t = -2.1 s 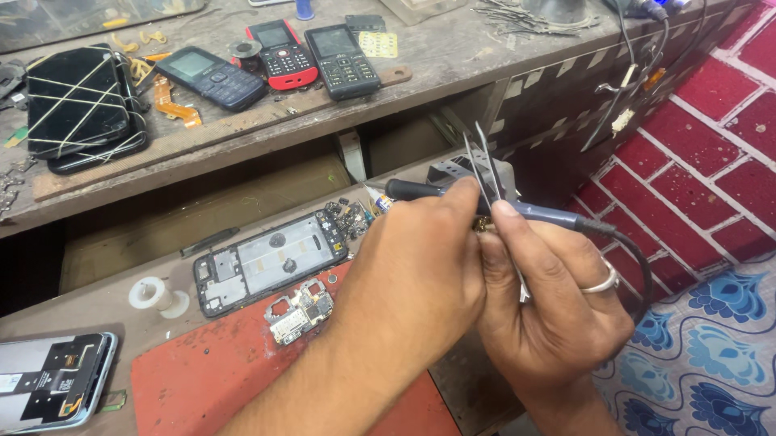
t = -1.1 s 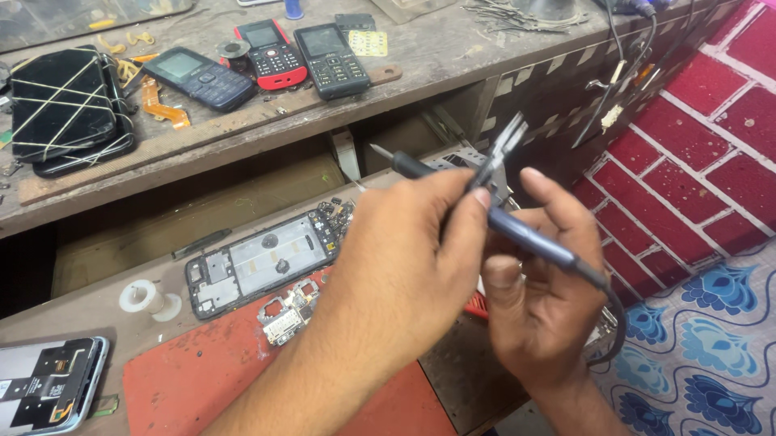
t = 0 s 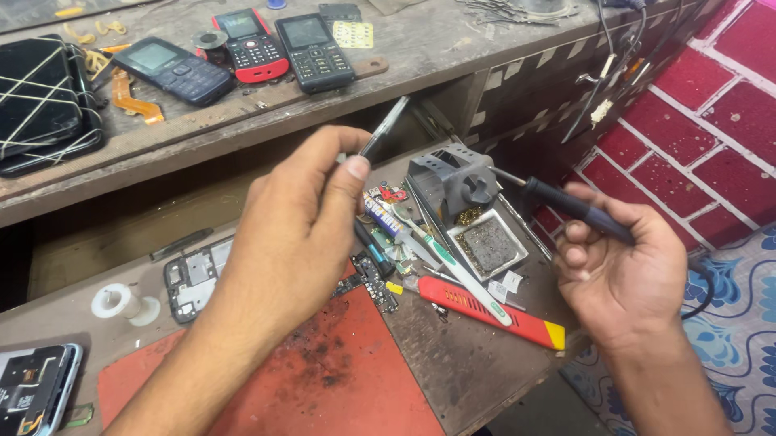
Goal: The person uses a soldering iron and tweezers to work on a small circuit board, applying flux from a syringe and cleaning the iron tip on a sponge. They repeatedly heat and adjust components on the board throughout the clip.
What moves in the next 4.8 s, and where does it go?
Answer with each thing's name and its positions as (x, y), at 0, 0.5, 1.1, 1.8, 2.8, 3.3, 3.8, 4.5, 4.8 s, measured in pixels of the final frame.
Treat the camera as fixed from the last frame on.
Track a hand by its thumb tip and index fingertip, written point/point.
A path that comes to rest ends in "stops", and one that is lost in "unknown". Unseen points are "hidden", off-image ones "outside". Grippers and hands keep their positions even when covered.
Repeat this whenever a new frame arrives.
blue and black soldering iron: (600, 220) (603, 252) (551, 249) (561, 256) (576, 256) (561, 265) (559, 266) (622, 257) (629, 249)
metal tweezers: (370, 145) (427, 175) (438, 178) (440, 179) (441, 179) (438, 179) (438, 179) (408, 192) (399, 246)
left hand: (360, 163)/(369, 155) (433, 188)/(429, 166) (430, 189)/(431, 175) (433, 193)/(432, 178) (435, 192)/(433, 178) (433, 193)/(433, 176) (433, 192)/(432, 178) (425, 206)/(421, 174) (390, 264)/(402, 235)
right hand: (619, 201)/(578, 193) (557, 244)/(549, 223) (508, 234)/(506, 213) (514, 235)/(508, 218) (536, 235)/(528, 220) (513, 244)/(509, 226) (514, 242)/(507, 225) (584, 241)/(565, 235) (601, 231)/(584, 228)

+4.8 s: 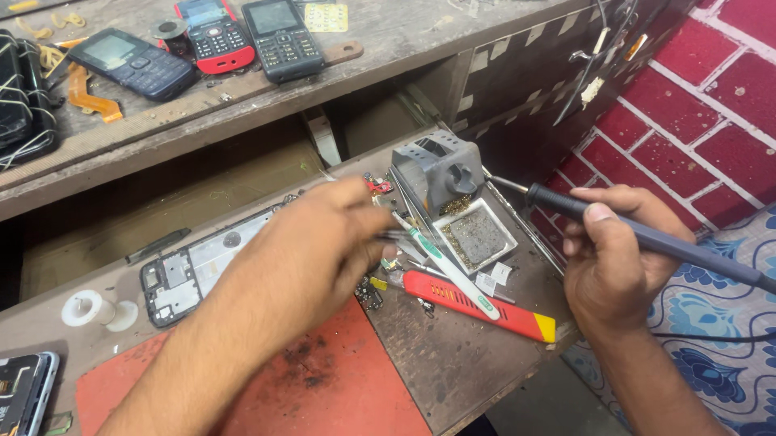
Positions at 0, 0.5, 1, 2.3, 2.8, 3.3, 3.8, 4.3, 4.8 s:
blue and black soldering iron: (630, 230) (628, 230) (626, 229) (479, 276) (414, 309) (409, 320) stops
metal tweezers: (390, 235) (409, 278) (399, 245) stops
flux syringe with blue label: hidden (359, 196) hidden (135, 261) (155, 266) (172, 268) (173, 270) (171, 270) (151, 315)
left hand: (379, 255)/(390, 224) (374, 268)/(391, 267) (362, 226)/(398, 220) (152, 282)/(6, 175) (180, 294)/(55, 213) (192, 283)/(85, 225) (197, 285)/(92, 227) (193, 281)/(83, 228) (176, 330)/(58, 277)
right hand: (600, 213)/(582, 209) (589, 210)/(570, 206) (589, 210)/(571, 205) (435, 271)/(424, 242) (363, 312)/(355, 278) (358, 321)/(351, 287) (355, 323)/(346, 291) (357, 322)/(350, 290) (359, 321)/(351, 287)

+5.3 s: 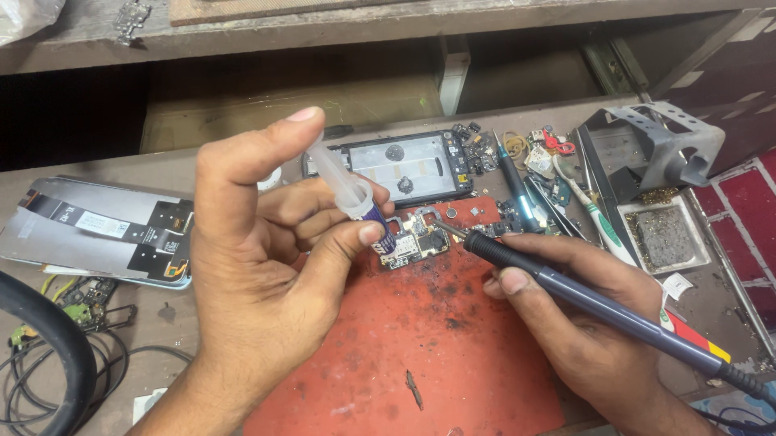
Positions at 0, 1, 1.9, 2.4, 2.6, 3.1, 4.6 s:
flux syringe with blue label: (353, 196) (329, 175) (385, 138) (394, 148) (388, 142) (382, 147) (348, 138)
left hand: (366, 223)/(304, 123) (343, 204)/(257, 94) (394, 161)/(339, 40) (397, 171)/(358, 61) (394, 170)/(351, 61) (385, 175)/(336, 70) (368, 174)/(346, 83)
right hand: (512, 278)/(509, 240) (516, 276)/(510, 238) (516, 272)/(513, 235) (518, 272)/(512, 235) (519, 272)/(513, 235) (521, 272)/(514, 235) (499, 269)/(496, 241)

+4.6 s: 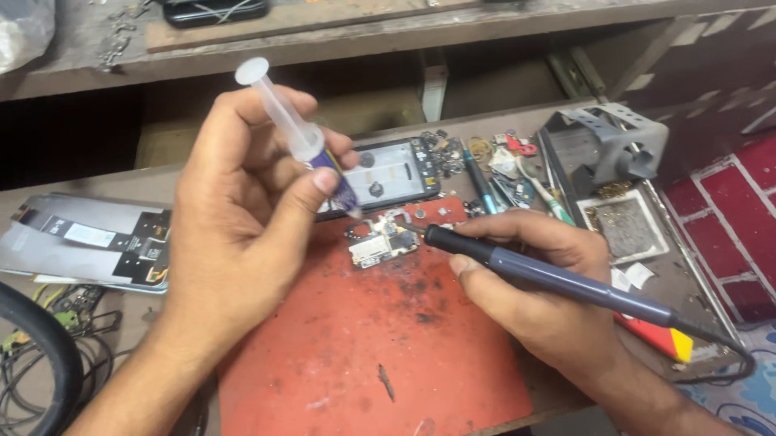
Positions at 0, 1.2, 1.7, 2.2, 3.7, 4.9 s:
flux syringe with blue label: (306, 142) (308, 180) stops
left hand: (328, 175)/(301, 90) (327, 203)/(253, 98) stops
right hand: (464, 262)/(461, 235) (449, 269)/(440, 239) (448, 270)/(442, 238) (450, 266)/(443, 236) stops

